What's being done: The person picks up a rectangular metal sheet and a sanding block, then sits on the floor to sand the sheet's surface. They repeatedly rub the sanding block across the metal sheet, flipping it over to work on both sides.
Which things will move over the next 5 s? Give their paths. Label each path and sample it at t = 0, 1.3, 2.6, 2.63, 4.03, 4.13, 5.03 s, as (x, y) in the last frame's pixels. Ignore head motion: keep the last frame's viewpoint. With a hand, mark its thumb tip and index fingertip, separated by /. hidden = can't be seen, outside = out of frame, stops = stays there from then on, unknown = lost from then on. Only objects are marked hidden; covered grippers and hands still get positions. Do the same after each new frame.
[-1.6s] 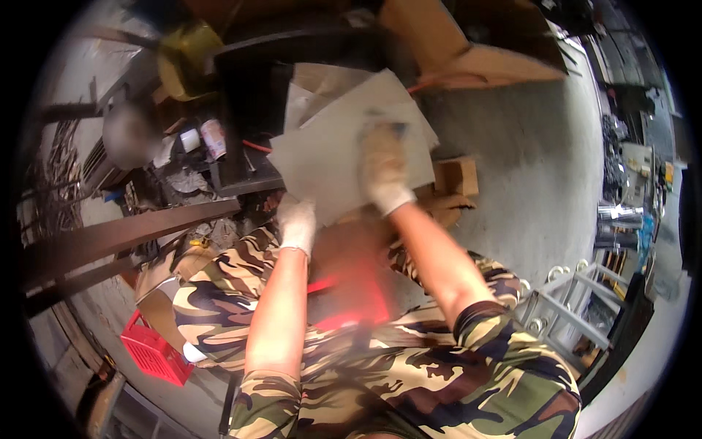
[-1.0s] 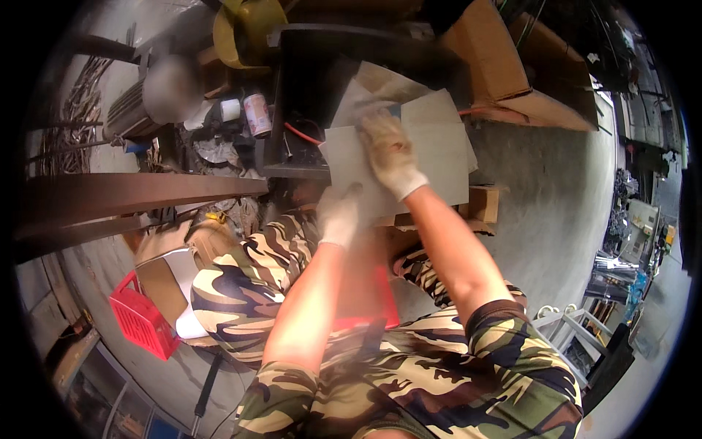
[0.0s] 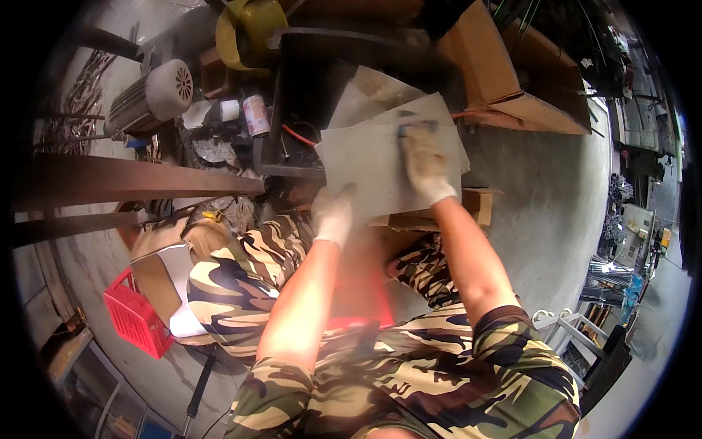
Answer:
rectangular gray metal sheet: (386, 167) (399, 164) (373, 162) (373, 161) (379, 148) (377, 152) (374, 161)
blue and dark sanding block: (417, 138) (423, 207) (386, 197) (382, 183) (359, 169) (362, 175) (402, 175)
left hand: (351, 183)/(339, 190) (360, 145)/(339, 136) (353, 185)/(340, 181) (353, 185)/(341, 182) (351, 201)/(346, 197) (351, 201)/(344, 197) (351, 195)/(339, 191)
right hand: (406, 149)/(405, 130) (425, 204)/(441, 207) (374, 211)/(369, 189) (372, 203)/(367, 181) (350, 193)/(347, 175) (349, 193)/(346, 175) (388, 193)/(390, 177)

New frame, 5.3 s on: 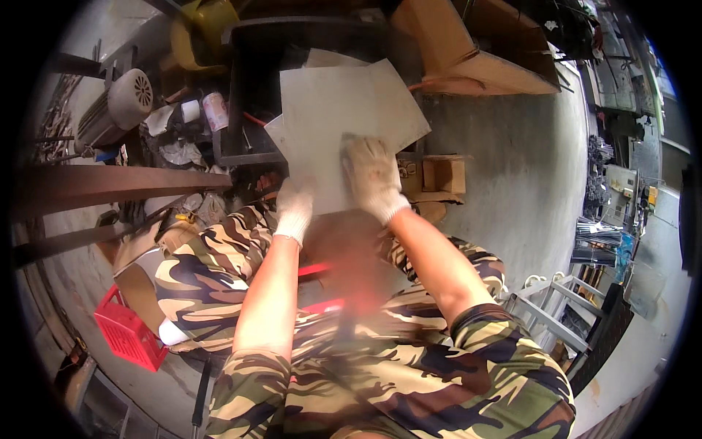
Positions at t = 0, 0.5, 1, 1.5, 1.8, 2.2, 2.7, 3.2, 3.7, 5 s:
rectangular gray metal sheet: (331, 139) (332, 142) (334, 140) (331, 143) (337, 142) (338, 138) (348, 129) stops
blue and dark sanding block: (364, 151) (364, 159) (365, 183) (364, 136) (371, 76) (369, 176) (378, 185) (328, 202) (334, 197) (444, 180)
left hand: (312, 178)/(301, 177) (312, 178)/(300, 177) (311, 179)/(300, 177) (311, 186)/(298, 185) (316, 184)/(305, 183) (310, 172)/(301, 166) (324, 160)/(309, 161) (317, 146)/(317, 161) (310, 152)/(305, 164) (313, 149)/(305, 157)
right hand: (353, 170)/(356, 152) (351, 169)/(353, 151) (355, 193)/(357, 169) (352, 143)/(355, 119) (357, 77)/(361, 64) (359, 187)/(365, 165) (357, 205)/(358, 182) (321, 218)/(319, 193) (326, 214)/(325, 192) (433, 189)/(436, 179)

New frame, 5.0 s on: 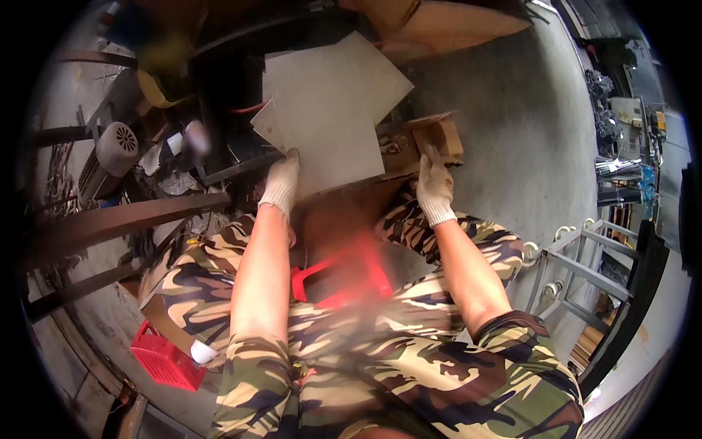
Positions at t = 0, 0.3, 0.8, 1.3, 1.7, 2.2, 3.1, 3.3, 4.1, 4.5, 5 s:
rectangular gray metal sheet: (324, 119) (327, 122) (349, 130) (349, 146) (296, 126) (285, 120) (354, 134) (342, 124) (313, 115) (337, 119) (335, 129)
blue and dark sanding block: (431, 143) (389, 156) (402, 149) (400, 149) hidden hidden hidden (492, 181) (403, 175) (446, 133) (403, 163)
left hand: (295, 148)/(293, 158) (309, 161)/(282, 165) (339, 202)/(330, 187) (336, 236)/(332, 225) (311, 229)/(308, 210) (297, 195)/(294, 175) (299, 155)/(330, 158) (309, 148)/(310, 141) (332, 215)/(327, 194) (327, 243)/(325, 224) (320, 192)/(318, 165)
right hand: (421, 155)/(424, 145) (390, 151)/(395, 142) (416, 131)/(406, 130) (420, 131)/(410, 120) (407, 143)/(407, 116) (414, 174)/(419, 142) (340, 271)/(306, 258) (467, 194)/(493, 163) (416, 208)/(394, 181) (445, 154)/(435, 141) (418, 166)/(402, 156)

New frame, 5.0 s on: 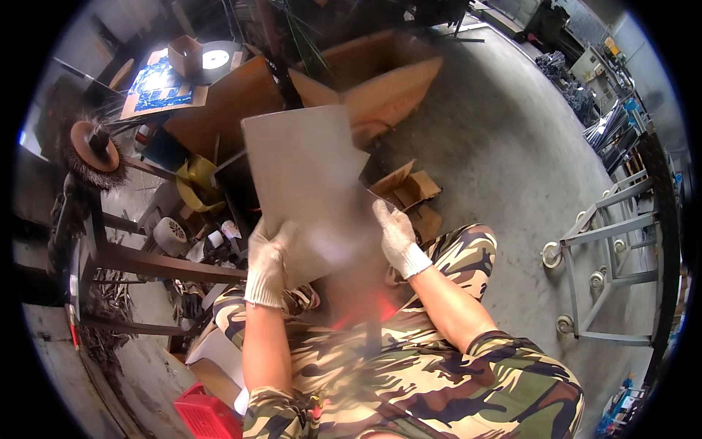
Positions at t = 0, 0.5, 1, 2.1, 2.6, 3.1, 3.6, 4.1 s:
rectangular gray metal sheet: (307, 192) (338, 199) (337, 233) (347, 239) (351, 245) (341, 236) (337, 245) (322, 218)
blue and dark sanding block: (367, 206) (363, 186) (355, 155) (357, 184) (341, 196) (360, 178) (316, 188) (348, 134)
left hand: (299, 222)/(298, 211) (314, 209)/(310, 198) (320, 220)/(316, 213) (322, 232)/(320, 222) (328, 235)/(323, 226) (321, 226)/(320, 219) (315, 225)/(312, 219) (285, 219)/(281, 214)
right hand: (376, 203)/(367, 202) (391, 156)/(391, 159) (351, 188)/(345, 163) (370, 201)/(357, 172) (350, 200)/(332, 183) (367, 186)/(351, 166) (338, 198)/(315, 178) (351, 143)/(350, 127)

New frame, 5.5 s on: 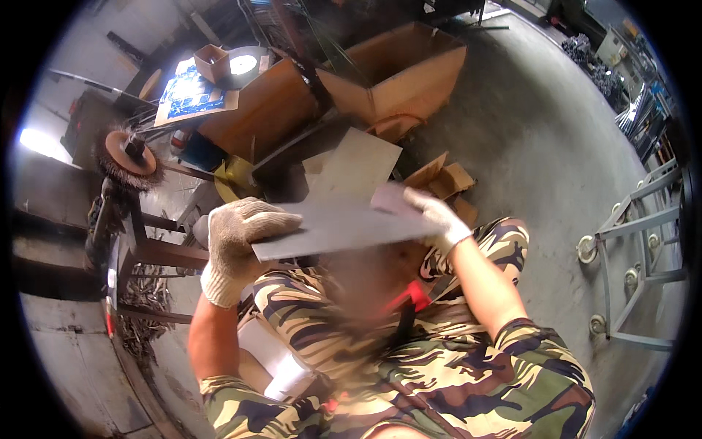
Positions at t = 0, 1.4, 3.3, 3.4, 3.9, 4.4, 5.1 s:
rectangular gray metal sheet: (342, 228) (325, 190) (305, 201) (302, 207) (329, 224) (347, 226) (373, 221)
blue and dark sanding block: (393, 199) (314, 169) (284, 178) (296, 169) (346, 168) (366, 175) (365, 185)
left hand: (295, 240)/(296, 218) (297, 207)/(292, 199) (269, 204)/(261, 200) (272, 208)/(267, 206) (295, 217)/(291, 216) (308, 228)/(307, 230) (343, 240)/(337, 245)
right hand: (410, 190)/(392, 191) (334, 184)/(313, 172) (301, 183)/(286, 171) (304, 185)/(291, 178) (336, 177)/(327, 168) (362, 188)/(358, 176) (361, 197)/(350, 185)

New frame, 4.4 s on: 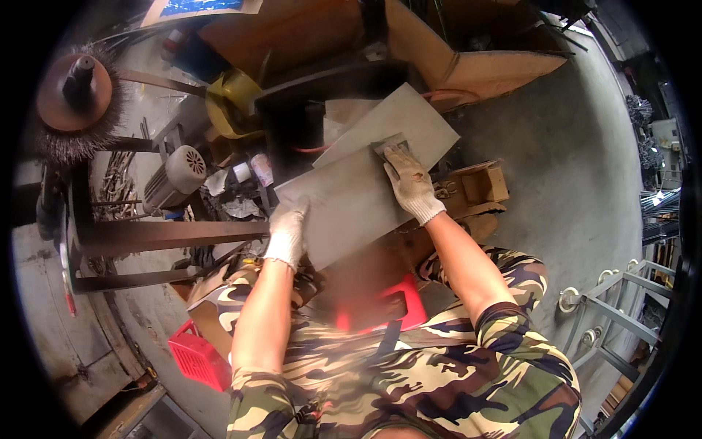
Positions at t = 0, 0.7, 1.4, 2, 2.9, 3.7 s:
rectangular gray metal sheet: (351, 204) (381, 202) (380, 203) (389, 198) (229, 259) (241, 318)
blue and dark sanding block: (393, 151) (387, 163) (413, 142) (331, 201) (492, 219) (412, 209)
left hand: (303, 198)/(300, 195) (340, 215)/(330, 215) (334, 214)/(332, 215) (333, 217)/(331, 212) (214, 312)/(212, 300) (250, 359)/(255, 350)
right hand: (383, 166)/(382, 149) (377, 175)/(368, 156) (397, 168)/(391, 149) (345, 211)/(332, 197) (491, 242)/(504, 220) (426, 213)/(414, 190)

